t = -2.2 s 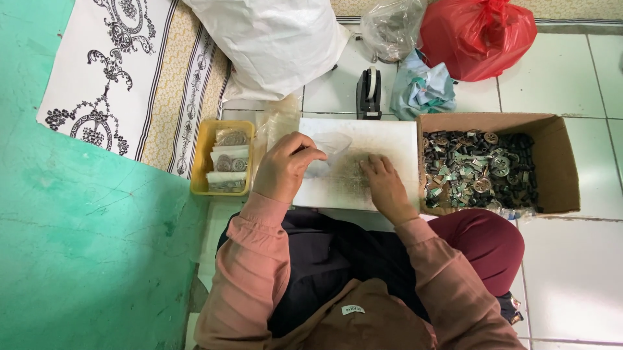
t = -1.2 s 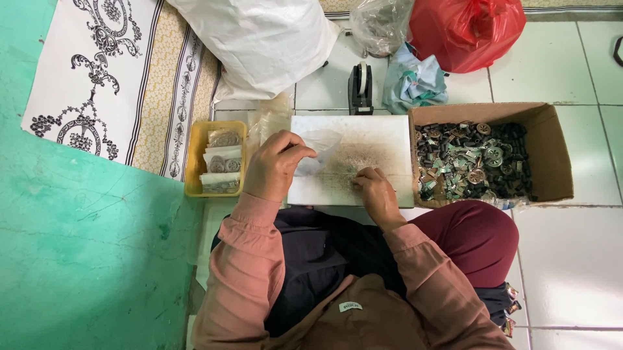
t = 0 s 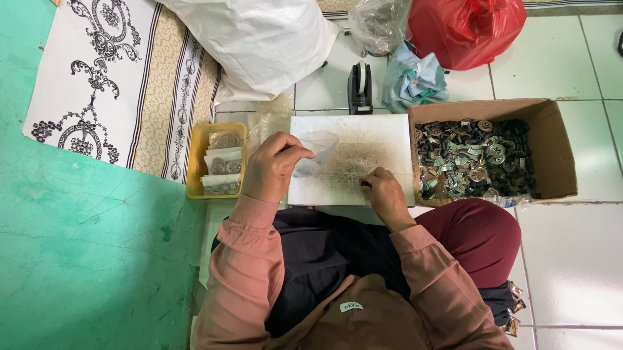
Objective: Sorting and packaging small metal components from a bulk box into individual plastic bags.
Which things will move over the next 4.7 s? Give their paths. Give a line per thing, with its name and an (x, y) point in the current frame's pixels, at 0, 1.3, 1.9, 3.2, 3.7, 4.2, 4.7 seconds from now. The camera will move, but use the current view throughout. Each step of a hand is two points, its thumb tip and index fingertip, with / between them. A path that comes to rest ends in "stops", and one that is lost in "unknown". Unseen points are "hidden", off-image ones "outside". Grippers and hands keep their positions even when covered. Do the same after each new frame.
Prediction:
small clear plastic bag: (314, 153) (306, 164) (318, 170) (382, 175) (364, 177) (355, 164) (360, 162)
small dark metal pieces: (364, 183) (315, 147) hidden hidden hidden hidden hidden
left hand: (296, 147)/(312, 157) (301, 151)/(308, 163) (307, 149)/(314, 157) (322, 188)/(313, 163) (282, 230)/(272, 205) (304, 182)/(282, 178) (261, 231)/(293, 228)
right hand: (364, 187)/(362, 180) (312, 147)/(314, 142) (330, 167)/(331, 158) (390, 170)/(389, 169) (371, 172)/(369, 172) (370, 156)/(370, 156) (377, 145)/(376, 148)

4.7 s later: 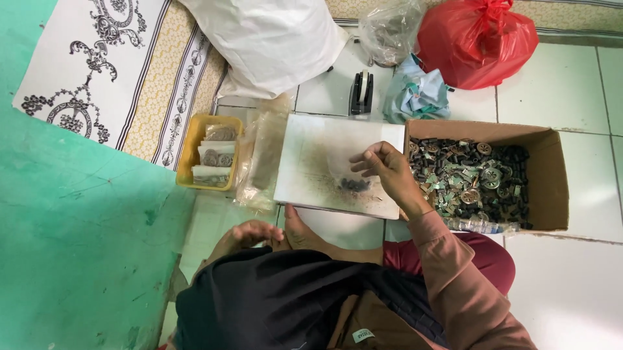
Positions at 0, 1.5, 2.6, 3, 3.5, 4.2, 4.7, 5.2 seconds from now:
small clear plastic bag: (349, 167) (351, 154) (352, 161) (356, 161) (357, 151) (356, 156) (360, 155) (366, 155)
left hand: (239, 222)/(274, 223) (357, 212)/(369, 184) (347, 212)/(364, 184) (347, 207)/(364, 183) (346, 217)/(359, 189) (337, 171)/(344, 150) (330, 168)/(339, 150) (363, 118)/(367, 93)
right hand: (367, 152)/(367, 155) (358, 141)/(362, 129) (360, 158)/(367, 142) (370, 153)/(371, 143) (352, 174)/(349, 155) (346, 208)/(347, 172) (350, 198)/(349, 173) (354, 198)/(359, 168)

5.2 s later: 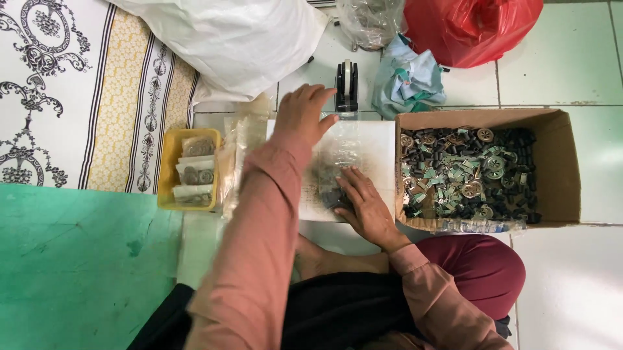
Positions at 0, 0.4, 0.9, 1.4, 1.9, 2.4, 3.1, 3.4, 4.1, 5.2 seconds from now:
small clear plastic bag: (342, 160) (336, 160) (335, 160) (338, 170) (339, 170) (340, 175) (339, 178) (337, 178) (338, 179) (340, 175)
left hand: (335, 118)/(335, 89) (332, 155)/(310, 137) (329, 155)/(314, 142) (327, 150)/(307, 135) (324, 148)/(311, 137) (331, 149)/(319, 143) (330, 151)/(324, 145) (331, 159)/(325, 145) (324, 157)/(326, 154) (321, 158)/(332, 158)
right hand: (335, 209)/(335, 176) (345, 200)/(346, 199) (338, 197)/(335, 189) (347, 163)/(358, 137) (347, 153)/(353, 151) (345, 153)/(348, 147) (362, 157)/(345, 156) (364, 155)/(341, 148) (351, 155)/(348, 149) (355, 156)/(351, 155)

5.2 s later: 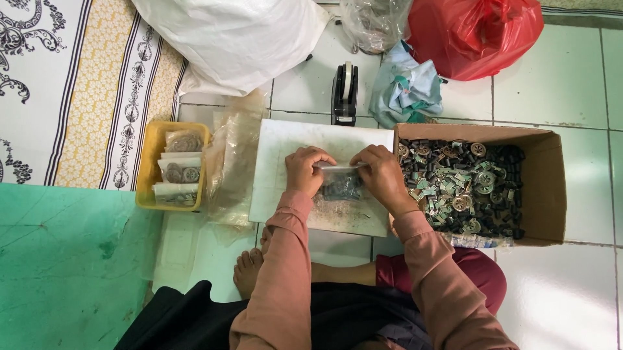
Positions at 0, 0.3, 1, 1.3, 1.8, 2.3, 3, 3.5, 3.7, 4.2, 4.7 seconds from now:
strip of clear tape: hidden hidden (347, 113) (347, 109) (350, 122) (344, 158) (345, 167) (339, 168) stops
left hand: (321, 164)/(333, 166) (337, 172)/(336, 169) (335, 172)/(333, 170) (334, 173)/(333, 170) (335, 172)/(333, 170) (335, 169)/(333, 169) (334, 169)/(333, 169) (333, 170)/(333, 168) (332, 169)/(331, 167) (336, 165)/(330, 165) (335, 163)/(329, 165)
right hand: (358, 166)/(354, 164) (363, 167)/(351, 167) (351, 114)/(353, 115) (348, 111)/(350, 107) (356, 124)/(368, 112) (353, 149)/(350, 146) (347, 172)/(346, 160) (346, 163)/(343, 143) (350, 170)/(345, 150) (345, 175)/(340, 153) (344, 173)/(341, 153)

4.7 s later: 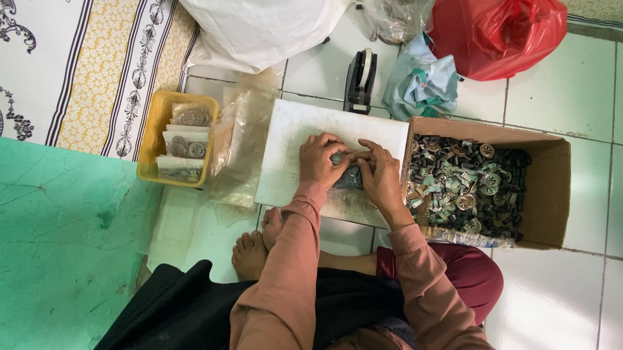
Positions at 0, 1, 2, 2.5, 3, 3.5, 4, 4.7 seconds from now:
left hand: (352, 152)/(346, 153) (347, 156)/(347, 143) (348, 158)/(351, 159) (357, 158)/(351, 149) (360, 161)/(349, 160) (357, 157)/(350, 156) (356, 154)/(358, 141) (355, 155)/(356, 142)
right hand: (361, 163)/(361, 142) (364, 152)/(365, 152) (354, 164)/(373, 153) (357, 166)/(365, 157) (366, 160)/(370, 155) stops

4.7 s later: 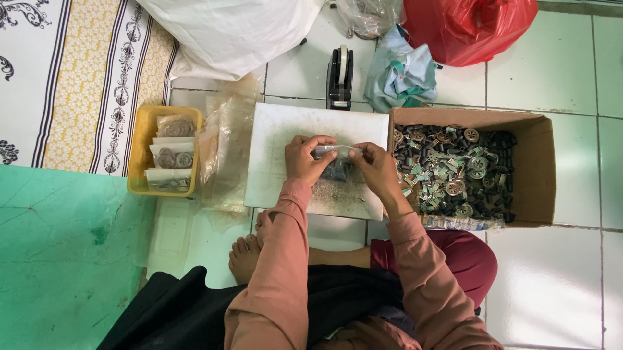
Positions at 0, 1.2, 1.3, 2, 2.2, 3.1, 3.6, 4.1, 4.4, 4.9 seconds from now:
small clear plastic bag: (337, 161) (336, 162) (336, 162) (336, 162) (336, 163) (271, 141) (183, 141) (154, 142) (161, 139) (164, 130)
left hand: (335, 153)/(334, 140) (331, 139)/(321, 152) (331, 140)/(321, 152) (340, 147)/(330, 145) (336, 144)/(330, 144) (259, 132)/(258, 133) (170, 144)/(177, 146) (161, 158)/(132, 153) (154, 147)/(142, 139) (147, 127)/(115, 113)
right hand: (349, 153)/(351, 151) (348, 152)/(350, 152) (350, 151)/(350, 155) (347, 156)/(351, 154) (342, 153)/(348, 153) (305, 155)/(308, 142) (201, 163)/(192, 136) (183, 161)/(164, 150) (176, 139)/(163, 117) (174, 137)/(177, 104)

